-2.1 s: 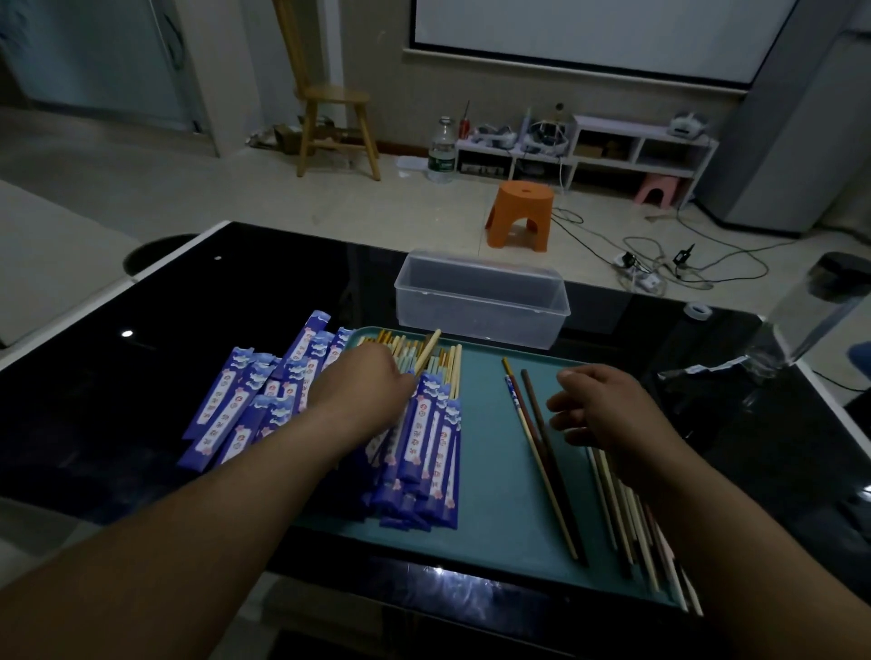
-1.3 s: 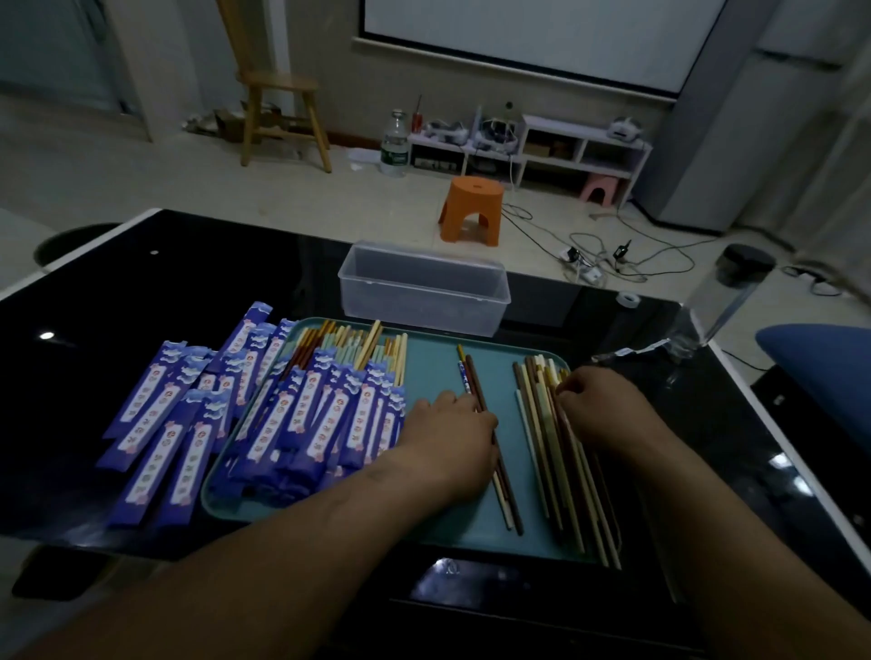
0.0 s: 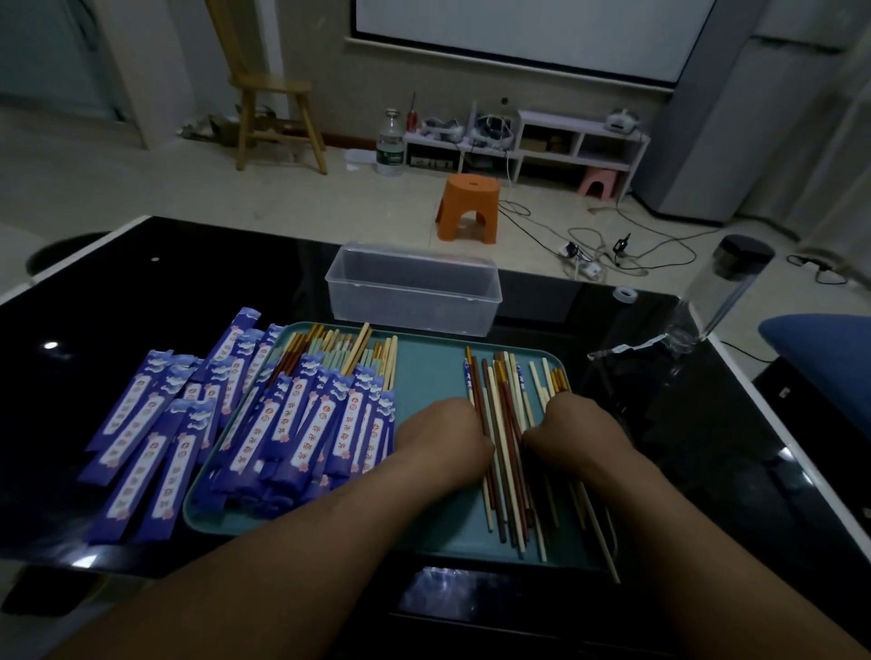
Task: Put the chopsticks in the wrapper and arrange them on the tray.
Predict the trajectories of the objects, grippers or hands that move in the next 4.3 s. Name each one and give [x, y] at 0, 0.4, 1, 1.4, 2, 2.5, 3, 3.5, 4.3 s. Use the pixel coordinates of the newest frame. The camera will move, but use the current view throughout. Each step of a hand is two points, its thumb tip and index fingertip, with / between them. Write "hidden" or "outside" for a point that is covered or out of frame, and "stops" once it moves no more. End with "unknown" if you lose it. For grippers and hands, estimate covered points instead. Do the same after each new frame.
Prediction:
wooden chopstick pair with blue patterned tops: hidden [482, 425] [501, 348] [474, 350] [420, 332] [422, 345] [428, 345] [440, 350] [537, 327]
blue paper chopstick wrapper: [176, 471] [176, 471] [176, 471] [176, 471] [176, 471] [162, 463] [177, 430] [357, 375] [401, 389]
left hand: [483, 433]/[471, 441] [499, 423]/[477, 435] [473, 392]/[486, 399] [419, 376]/[426, 353] [238, 364]/[228, 365] [230, 385]/[201, 384] [217, 328]/[223, 329] [350, 270]/[361, 272] [415, 305]/[438, 330]
right hand: [524, 428]/[547, 424] [523, 429]/[535, 438] [483, 356]/[485, 365] [442, 369]/[450, 382] [384, 365]/[399, 392] [385, 376]/[399, 400] [393, 375]/[405, 401] [403, 371]/[405, 399] [498, 336]/[490, 367]

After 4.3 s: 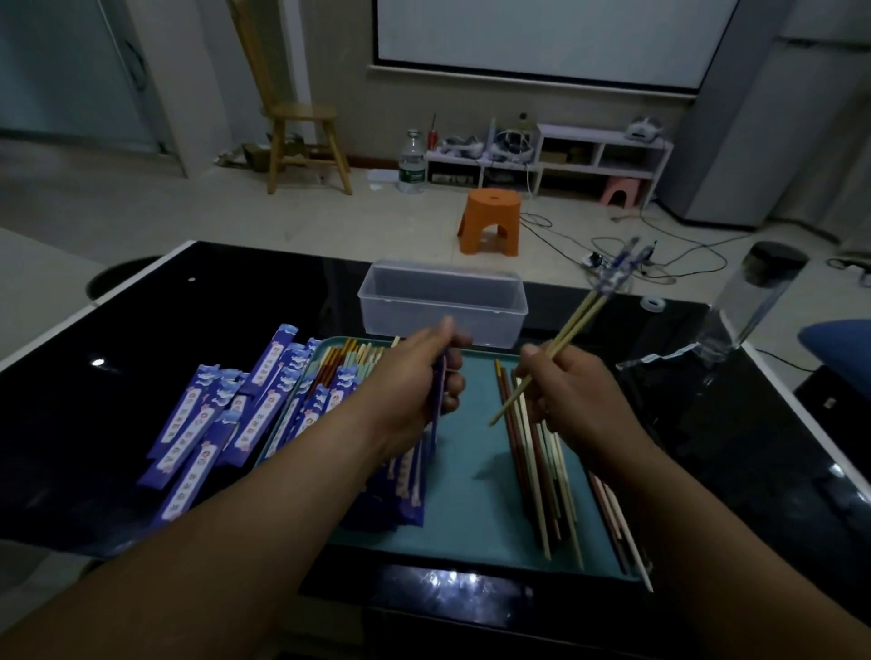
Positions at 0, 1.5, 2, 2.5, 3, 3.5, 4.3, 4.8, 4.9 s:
wooden chopstick pair with blue patterned tops: [565, 337] [486, 400] [442, 378] [441, 431] stops
blue paper chopstick wrapper: [437, 397] [448, 454] [429, 441] [436, 482] stops
pale bamboo chopstick pair: hidden hidden hidden hidden [536, 456] [538, 455] [529, 400] [515, 353] [506, 360]
left hand: [446, 318]/[468, 342] [489, 399]/[488, 411] [452, 365]/[456, 375] [434, 353]/[433, 353] [537, 441]/[523, 446] [546, 468]/[527, 455] [527, 403]/[535, 416] [490, 396]/[503, 397] [475, 395]/[486, 393]
right hand: [527, 346]/[520, 377] [524, 333]/[507, 345] [462, 385]/[459, 411] [456, 427]/[465, 455] [556, 439]/[565, 448] [551, 455]/[561, 446] [527, 387]/[528, 389] [491, 364]/[494, 376] [480, 374]/[487, 386]

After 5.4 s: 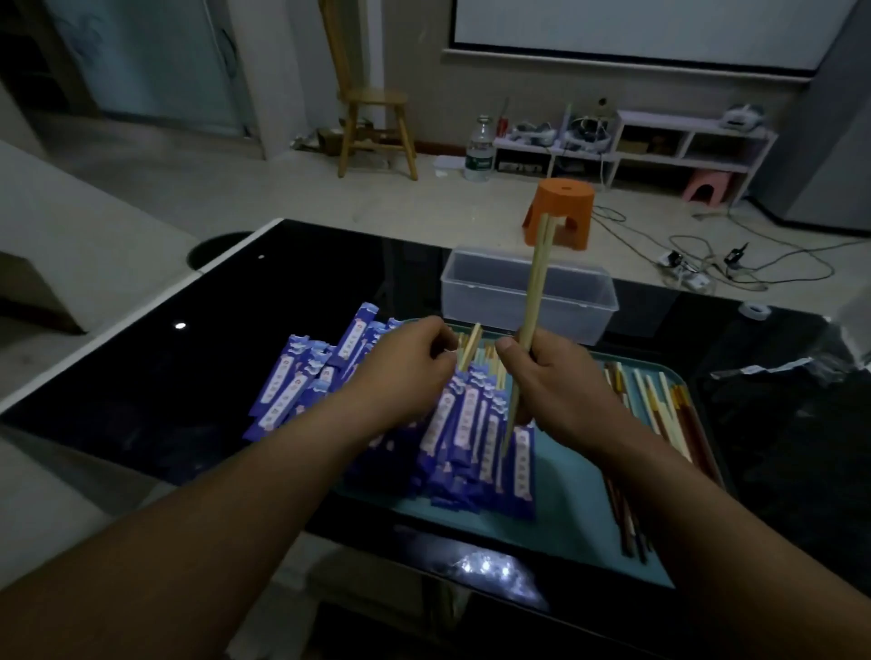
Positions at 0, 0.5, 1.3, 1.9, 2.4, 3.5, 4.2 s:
pale bamboo chopstick pair: [527, 333] [471, 338] [618, 330] [647, 311] [578, 347] [523, 390] [526, 409]
blue paper chopstick wrapper: [339, 396] [330, 402] [487, 406] [498, 430] [485, 447] [486, 444] [520, 449]
left hand: [451, 349]/[453, 349] [362, 375]/[345, 375] [507, 337]/[534, 377] [530, 365]/[542, 416] [534, 389]/[545, 414] [530, 379]/[542, 403] [501, 333]/[491, 330]
right hand: [502, 334]/[520, 371] [449, 340]/[465, 376] [591, 317]/[584, 347] [625, 288]/[602, 315] [551, 331]/[538, 362] [576, 325]/[573, 310] [531, 410]/[534, 425]

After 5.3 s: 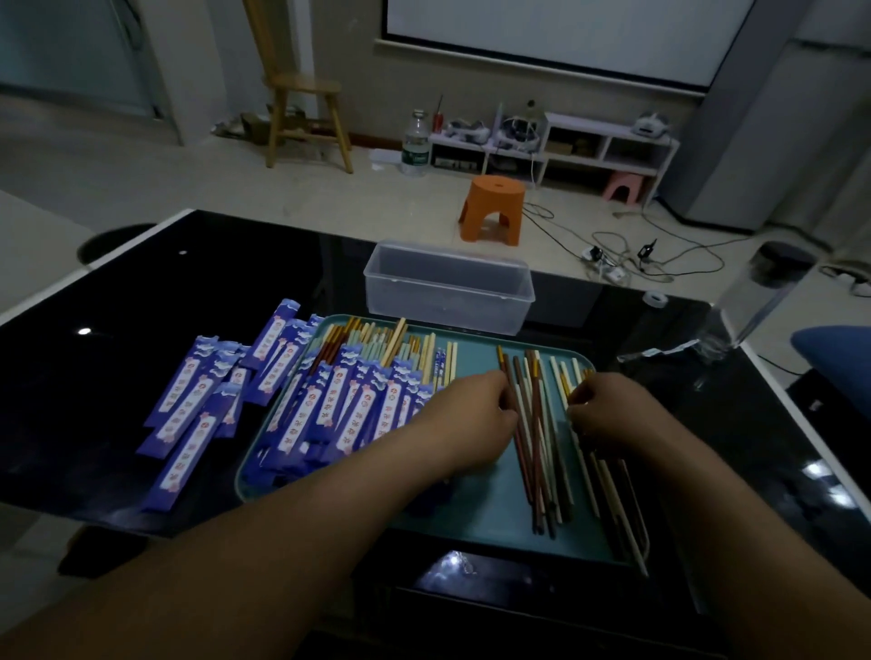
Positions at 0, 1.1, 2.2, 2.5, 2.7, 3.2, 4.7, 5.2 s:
pale green chopstick pair: [547, 435] [536, 421] [509, 371] [468, 372] [464, 364] [465, 367] [569, 333] [507, 376]
blue paper chopstick wrapper: [278, 369] [278, 369] [278, 369] [271, 371] [267, 372] [274, 365] [426, 415] [435, 422]
left hand: [513, 406]/[509, 409] [539, 439]/[525, 419] [434, 383]/[447, 369] [331, 340]/[335, 337] [283, 361]/[269, 350] [304, 338]/[286, 333] [459, 418]/[447, 425] [457, 433]/[448, 432]
right hand: [572, 410]/[570, 418] [542, 429]/[562, 433] [485, 372]/[497, 394] [450, 346]/[461, 380] [441, 354]/[452, 389] [444, 353]/[461, 390] [579, 304]/[554, 324] [514, 347]/[491, 371]

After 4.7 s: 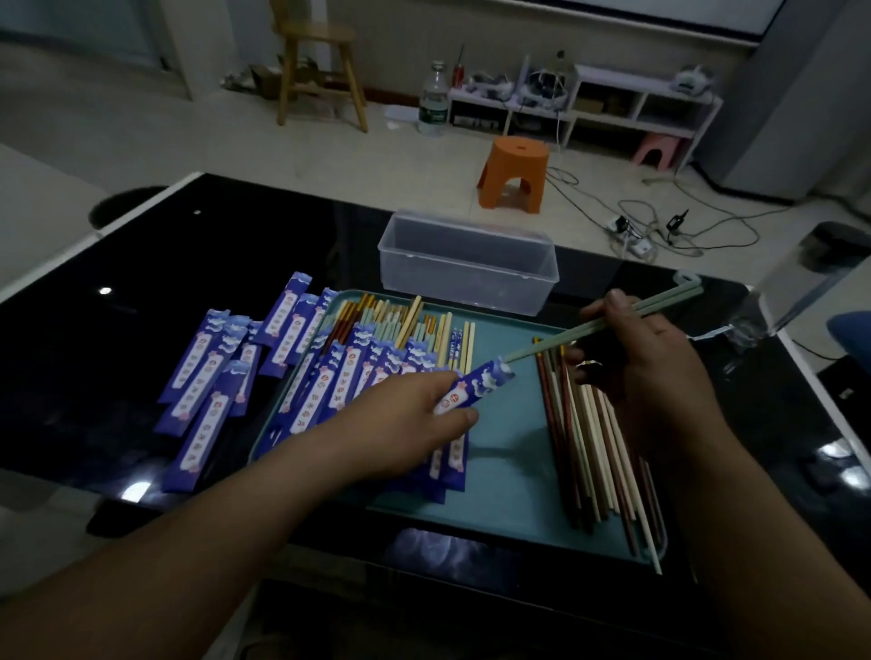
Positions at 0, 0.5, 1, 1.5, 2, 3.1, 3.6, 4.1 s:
pale green chopstick pair: [599, 324] [529, 367] [479, 412] [464, 411] [459, 384] hidden [454, 401] [454, 401]
blue paper chopstick wrapper: [442, 404] [451, 413] [461, 427] [454, 423] [454, 403] hidden [449, 422] [449, 422]
red chopstick pair with gold tops: [555, 422] [555, 422] [555, 422] [555, 422] [555, 422] [559, 419] [542, 416] [471, 386]
left hand: [477, 409]/[463, 415] [474, 425]/[465, 423] [474, 425]/[462, 447] [464, 413]/[460, 434] [426, 351]/[426, 340] [506, 394]/[507, 390] [445, 351]/[449, 348] [349, 335]/[345, 341]
right hand: [614, 293]/[584, 314] [539, 337]/[513, 361] [526, 356]/[503, 362] [504, 363]/[493, 357] [460, 415]/[460, 442] [559, 413]/[579, 420] [549, 411]/[570, 423] [483, 376]/[496, 392]

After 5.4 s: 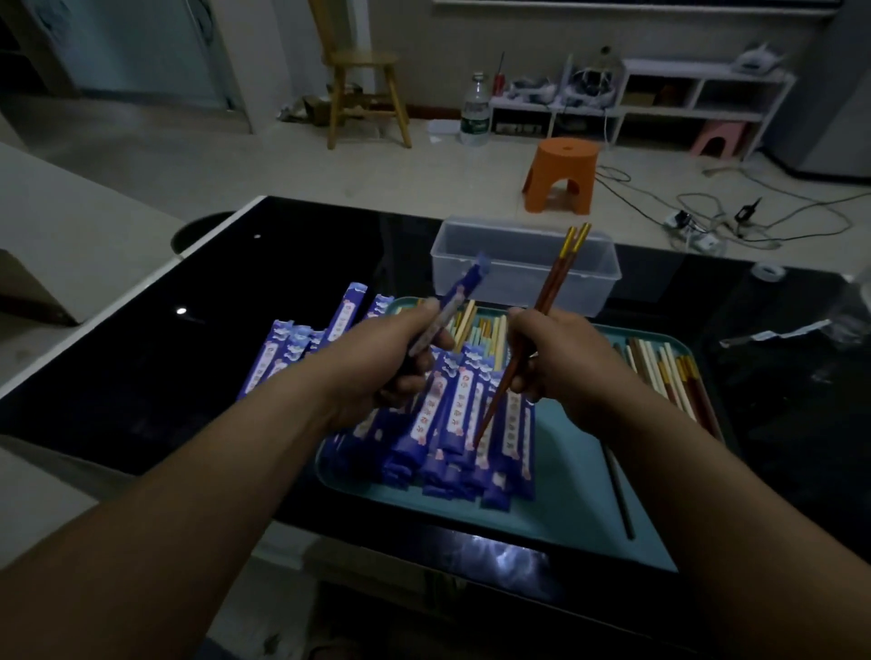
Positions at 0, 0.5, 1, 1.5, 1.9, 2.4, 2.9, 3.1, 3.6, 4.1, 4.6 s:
red chopstick pair with gold tops: [532, 333] [504, 345] [592, 289] [587, 300] [530, 351] [505, 387] [493, 353] [514, 382] [504, 388] [504, 370] [503, 343]
blue paper chopstick wrapper: [438, 321] [436, 385] [472, 382] [475, 386] [468, 431] [472, 441] [503, 407] [510, 416] [491, 419] [506, 438] [504, 445]
left hand: [432, 308]/[449, 346] [458, 322]/[484, 382] [502, 378]/[473, 390] [506, 381]/[482, 389] [501, 389]/[494, 403] [505, 394]/[496, 408] [493, 345]/[498, 349] [485, 342]/[485, 339] [499, 377]/[505, 386] [514, 396]/[506, 412] [524, 378]/[523, 367]
right hand: [512, 313]/[509, 341] [483, 320]/[471, 349] [600, 252]/[568, 286] [585, 266]/[558, 300] [569, 281]/[561, 282] [553, 300]/[538, 298] [501, 366]/[501, 389] [520, 385]/[518, 406] [515, 393]/[521, 386] [520, 382]/[510, 369] [539, 373]/[540, 369]

